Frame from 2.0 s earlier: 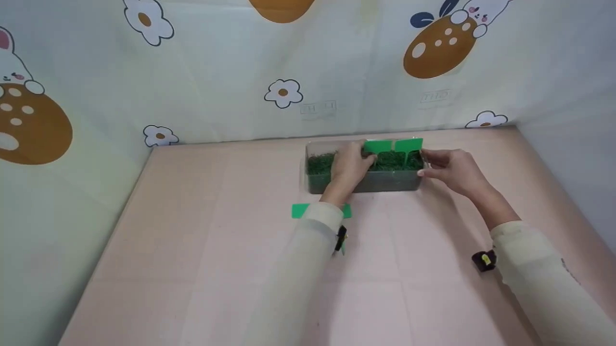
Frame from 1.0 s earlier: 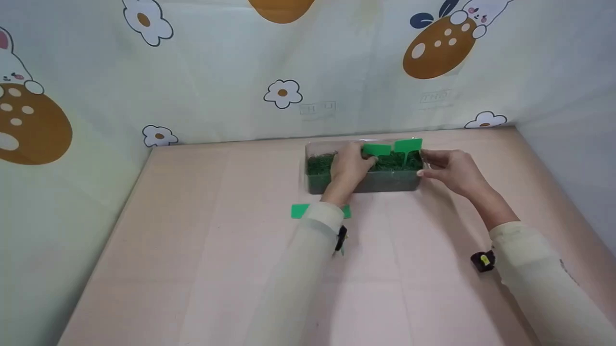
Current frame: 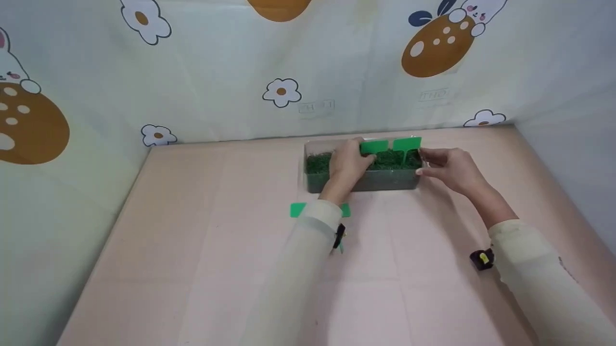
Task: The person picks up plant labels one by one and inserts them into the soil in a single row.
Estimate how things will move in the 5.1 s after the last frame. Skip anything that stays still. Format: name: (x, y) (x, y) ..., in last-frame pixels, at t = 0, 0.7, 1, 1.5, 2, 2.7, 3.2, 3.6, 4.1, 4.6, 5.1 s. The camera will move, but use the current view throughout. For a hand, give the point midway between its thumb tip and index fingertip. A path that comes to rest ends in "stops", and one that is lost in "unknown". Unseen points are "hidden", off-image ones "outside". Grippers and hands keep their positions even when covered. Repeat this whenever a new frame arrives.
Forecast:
left hand: (368, 154) (359, 150) (354, 149) (342, 145) (332, 145) (327, 149) (331, 153) (333, 166) (335, 182) (335, 202) (334, 219)

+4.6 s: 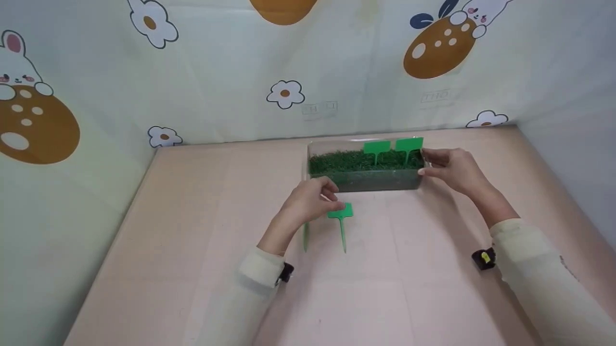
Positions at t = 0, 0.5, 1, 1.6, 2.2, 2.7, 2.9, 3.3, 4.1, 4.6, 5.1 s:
green T-shaped plant label: (341, 212) (341, 212) (343, 211) (343, 210) (344, 211) (346, 211) (346, 212) (353, 213) (354, 188) (347, 165) (341, 147)
left hand: (338, 202) (337, 218) (336, 229) (338, 225) (333, 228) (340, 227) (339, 228) (339, 232) (345, 206) (342, 184) (341, 164)

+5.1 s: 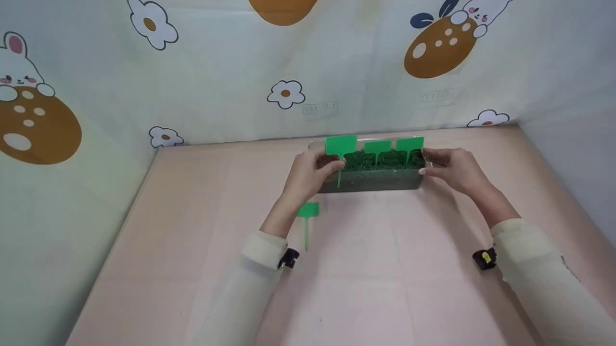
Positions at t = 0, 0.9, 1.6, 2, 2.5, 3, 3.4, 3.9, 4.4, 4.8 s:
green T-shaped plant label: (341, 147) (345, 132) (347, 138) (349, 142) (350, 143) stops
left hand: (341, 164) (345, 146) (348, 149) (348, 151) (348, 154) (348, 157) (347, 159) (344, 152) (335, 142) (340, 145)

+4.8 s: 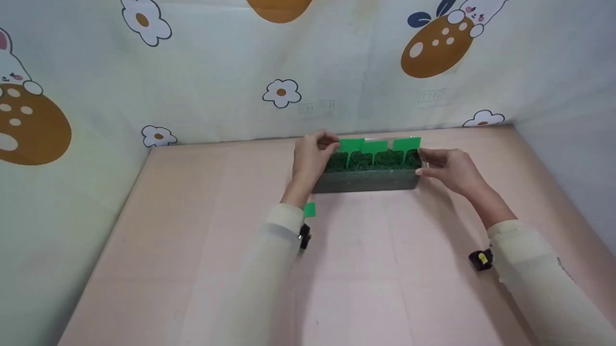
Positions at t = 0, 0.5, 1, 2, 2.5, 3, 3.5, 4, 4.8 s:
left hand: (336, 145) (328, 148) (327, 148) (320, 146) (313, 149) (305, 159) (303, 196) (296, 226) (292, 228)

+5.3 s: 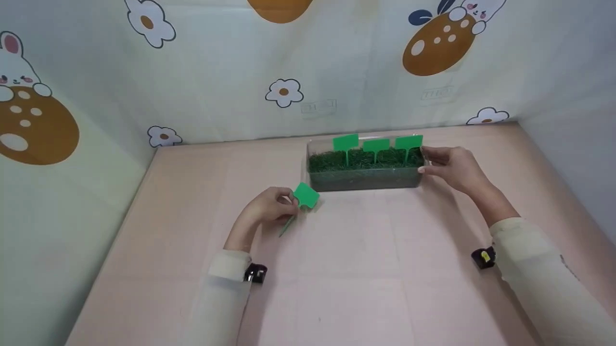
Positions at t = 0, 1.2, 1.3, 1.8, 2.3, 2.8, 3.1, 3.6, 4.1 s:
green T-shaped plant label: (305, 197) (300, 141) (301, 138) (309, 136) (314, 144) stops
left hand: (294, 213) (302, 151) (304, 147) (311, 144) (312, 149) stops

